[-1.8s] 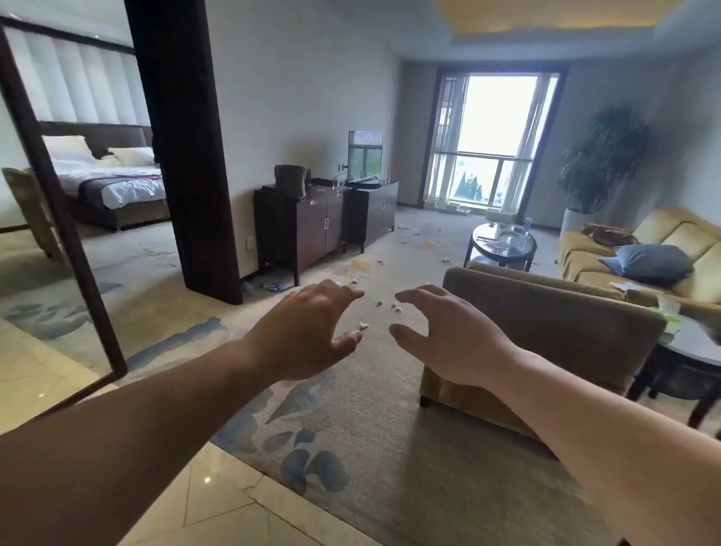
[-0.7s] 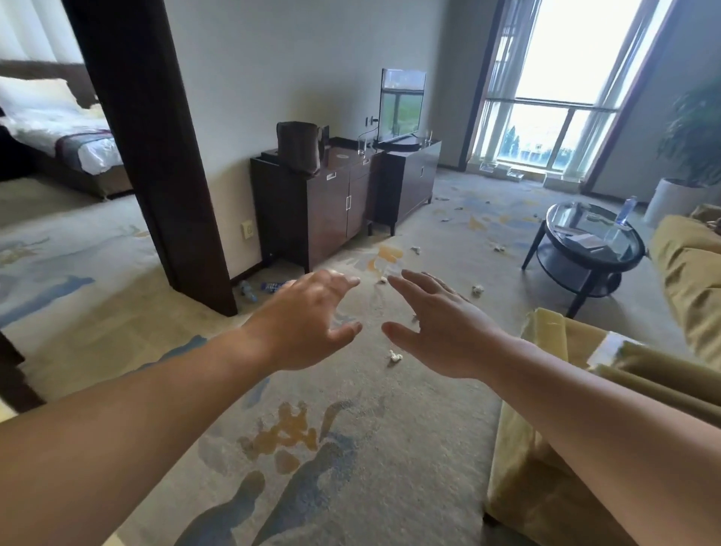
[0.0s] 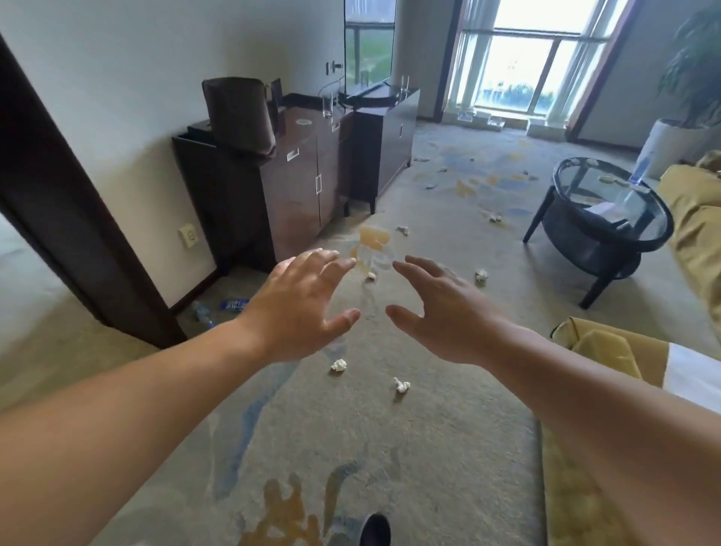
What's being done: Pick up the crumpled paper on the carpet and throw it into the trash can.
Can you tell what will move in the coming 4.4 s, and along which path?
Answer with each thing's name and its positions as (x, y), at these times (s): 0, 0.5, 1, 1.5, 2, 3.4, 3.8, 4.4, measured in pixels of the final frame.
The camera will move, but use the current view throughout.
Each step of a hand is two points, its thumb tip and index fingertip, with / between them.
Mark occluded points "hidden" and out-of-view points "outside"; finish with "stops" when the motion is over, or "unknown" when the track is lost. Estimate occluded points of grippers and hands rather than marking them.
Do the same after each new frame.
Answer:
crumpled white paper ball: (338, 366) (338, 366) (338, 366) (338, 366) (338, 366) (353, 345) (363, 327) (390, 282)
crumpled white paper ball: (401, 386) (401, 386) (401, 386) (401, 386) (401, 386) (369, 348) hidden hidden
left hand: (360, 308)/(352, 253) (354, 208)/(350, 186) (347, 206)/(348, 194) (353, 322)/(353, 311) (346, 368)/(347, 359) (353, 337)/(354, 338) (364, 326)/(369, 320) (391, 277)/(392, 275)
right hand: (384, 302)/(392, 251) (363, 203)/(369, 180) (355, 209)/(364, 196) (372, 320)/(379, 311) (383, 375)/(390, 368) (366, 344)/(367, 344) (364, 322)/(365, 319) (418, 288)/(421, 288)

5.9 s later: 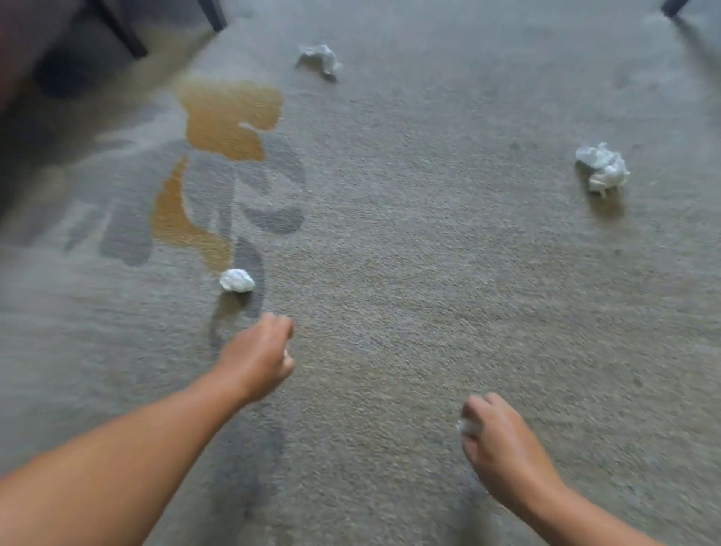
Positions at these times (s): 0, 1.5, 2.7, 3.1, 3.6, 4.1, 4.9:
crumpled white paper ball: (466, 427) outside (558, 173) (519, 145) (519, 145) (499, 126) outside
crumpled white paper ball: (237, 280) outside (388, 79) (340, 79) (378, 77) (368, 60) hidden
large crumpled white paper wad: (603, 168) (603, 168) (603, 168) (557, 130) (567, 162) hidden hidden
left hand: (291, 350)/(289, 335) outside (393, 78)/(401, 73) (345, 84)/(355, 73) (383, 82)/(391, 72) (373, 62)/(379, 53) outside
right hand: (461, 428)/(462, 428) outside (579, 180)/(572, 172) (567, 135)/(556, 124) (563, 169)/(567, 164) (496, 120)/(496, 118) outside

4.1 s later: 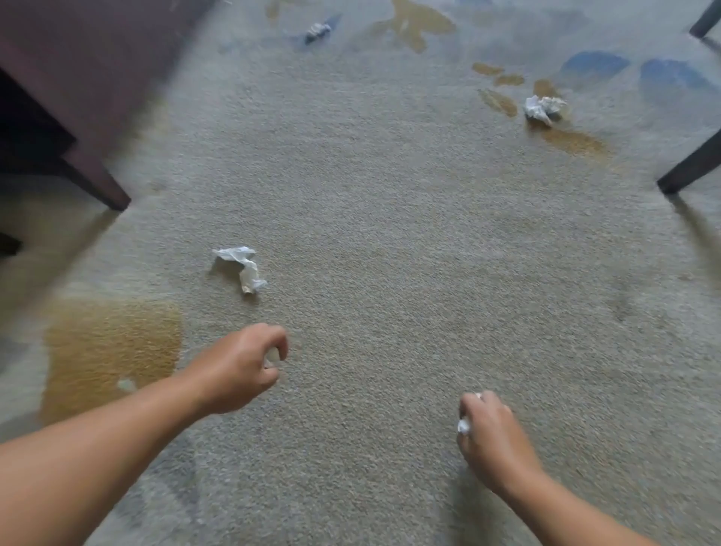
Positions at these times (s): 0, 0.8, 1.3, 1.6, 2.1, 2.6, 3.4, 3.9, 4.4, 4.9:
crumpled white paper ball: (464, 426) (307, 119) (330, 189) (363, 143) outside hidden hidden hidden hidden hidden
twisted white paper strip: (243, 265) (243, 265) (241, 257) (260, 222) outside hidden hidden hidden hidden hidden
large crumpled white paper wad: (544, 109) (544, 109) (544, 109) (544, 109) (544, 109) (542, 110) (474, 115) (392, 52) (388, 46) outside
small crumpled white paper: (319, 30) (319, 30) (319, 30) (319, 30) (319, 30) (319, 30) (319, 30) (319, 30) (324, 6) outside
left hand: (277, 366)/(284, 357) (156, 200)/(129, 197) (258, 276)/(258, 257) (255, 207)/(251, 210) outside outside outside outside (326, 2)/(320, 1) outside
right hand: (460, 417)/(460, 420) (295, 114)/(292, 98) (327, 184)/(323, 182) (359, 134)/(355, 135) outside outside outside outside outside outside

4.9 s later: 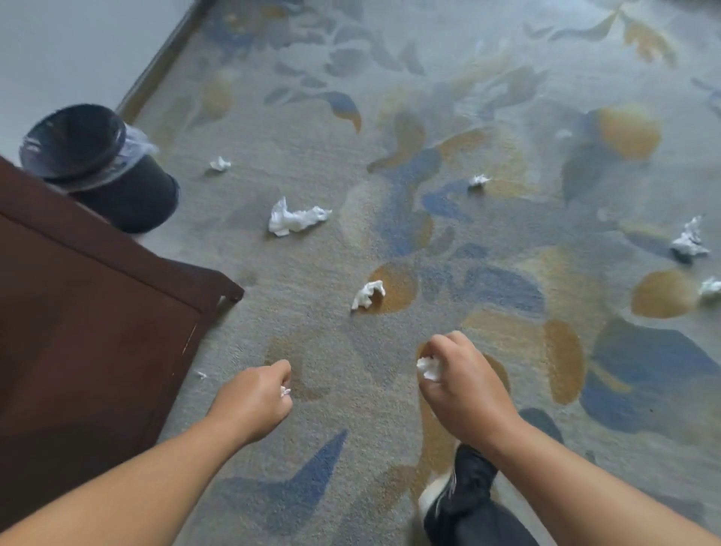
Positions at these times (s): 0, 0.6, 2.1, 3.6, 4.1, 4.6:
large crumpled white paper wad: (428, 367) (428, 303) (547, 219) hidden hidden hidden
curled crumpled white paper: (368, 295) (368, 295) (488, 88) hidden hidden hidden
jagged crumpled white paper: (689, 240) (689, 240) (689, 240) (690, 241) (650, 244) (592, 222)
crumpled white paper: (710, 288) (710, 288) (710, 288) (711, 290) (678, 285) (594, 184)
left hand: (285, 388)/(281, 387) (362, 286)/(369, 280) (497, 70)/(499, 83) (707, 229)/outside (690, 234)/(688, 230) (534, 155)/(528, 157)
right hand: (420, 363)/(419, 361) (429, 252)/(425, 249) (650, 55)/(648, 54) outside (715, 266)/outside (621, 156)/(619, 160)

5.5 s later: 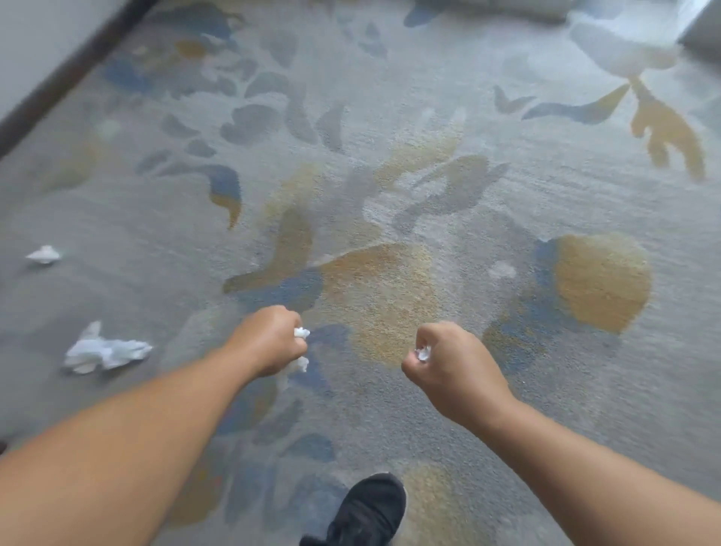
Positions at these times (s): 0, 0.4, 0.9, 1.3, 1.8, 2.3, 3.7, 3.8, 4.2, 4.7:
long crumpled white tissue: (104, 351) (104, 351) (104, 351) (104, 351) (104, 351) hidden (90, 340) (34, 314) outside hidden
small crumpled white paper: (44, 256) (44, 256) (44, 256) (44, 256) (44, 256) (44, 256) (38, 269) (3, 267) outside hidden
tiny crumpled white paper: (301, 333) outside outside outside hidden hidden hidden hidden hidden hidden
jagged crumpled white paper: (302, 364) outside hidden outside outside hidden hidden hidden hidden hidden
crumpled white paper: (422, 353) outside outside outside outside hidden hidden hidden hidden hidden
left hand: (298, 334)/(294, 331) outside outside outside outside outside (79, 359)/(81, 344) (17, 318)/(23, 307) outside outside
right hand: (407, 344)/(419, 354) outside outside outside outside outside (33, 259)/(34, 268) outside outside outside

